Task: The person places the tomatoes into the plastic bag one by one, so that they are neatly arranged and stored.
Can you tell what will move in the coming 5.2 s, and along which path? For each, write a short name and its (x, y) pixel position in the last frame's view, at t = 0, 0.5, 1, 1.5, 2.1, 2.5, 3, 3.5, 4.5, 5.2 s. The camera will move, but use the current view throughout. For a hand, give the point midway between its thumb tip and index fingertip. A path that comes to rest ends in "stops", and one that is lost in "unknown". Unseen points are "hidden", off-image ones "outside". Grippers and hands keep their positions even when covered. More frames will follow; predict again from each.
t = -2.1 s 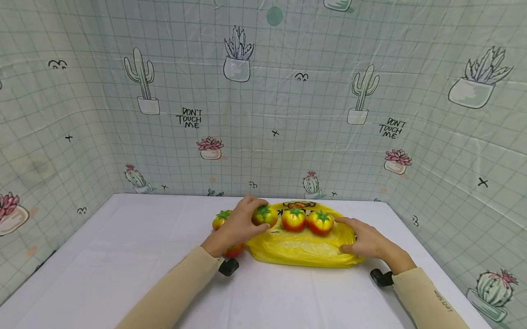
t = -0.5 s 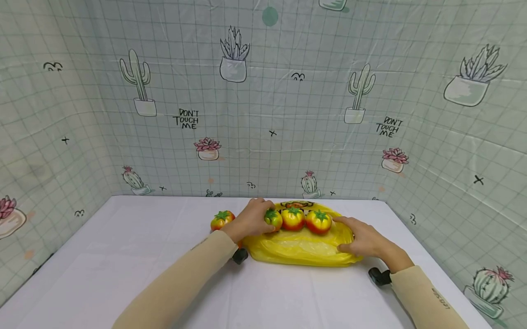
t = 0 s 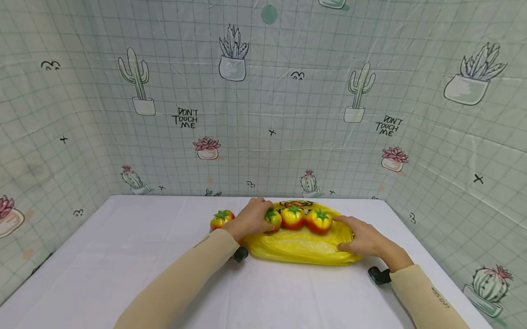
left hand: (277, 217) (278, 217) (279, 217) (279, 218) (267, 225) (261, 232) (249, 233) (241, 236) (236, 241) (237, 242)

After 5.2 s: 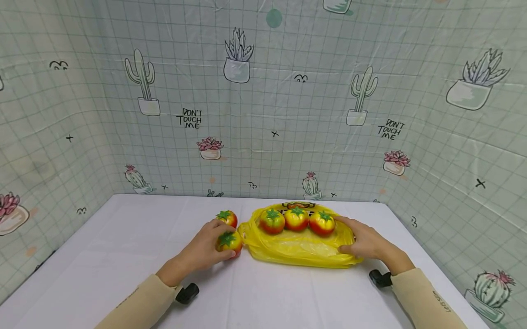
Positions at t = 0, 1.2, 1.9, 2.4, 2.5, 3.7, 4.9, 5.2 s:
red-yellow toy tomato: (230, 244) (232, 242) (245, 239) (263, 239) (267, 237) (307, 237) (313, 240) (314, 240)
left hand: (238, 242) (241, 240) (255, 238) (272, 237) (277, 236) (314, 235) (321, 239) (322, 238)

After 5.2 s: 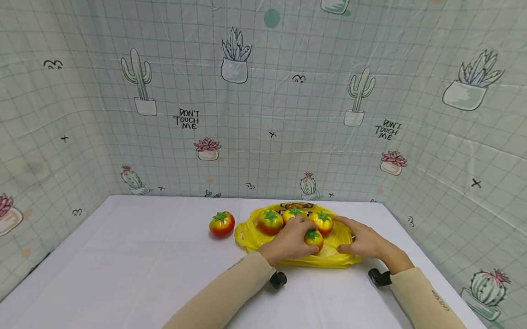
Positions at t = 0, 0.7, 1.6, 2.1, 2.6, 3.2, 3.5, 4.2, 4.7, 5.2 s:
left hand: (320, 238) (315, 235) (285, 239) (267, 230) (252, 221) (237, 215) (233, 216) stops

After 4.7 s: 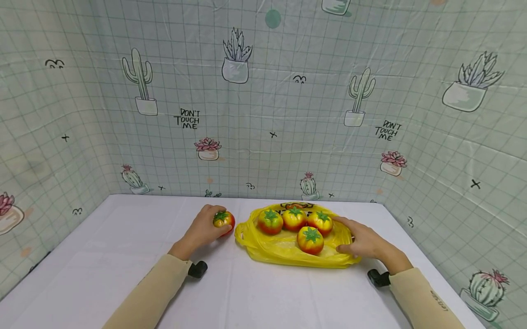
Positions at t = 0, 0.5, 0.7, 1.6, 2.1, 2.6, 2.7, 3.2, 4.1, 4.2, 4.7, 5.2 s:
red-yellow toy tomato: (223, 223) (223, 223) (225, 222) (236, 219) (248, 220) (267, 223) (271, 225) (285, 233) (289, 237) stops
left hand: (231, 217) (231, 217) (232, 217) (245, 216) (257, 217) (274, 220) (278, 222) (292, 229) (295, 234) stops

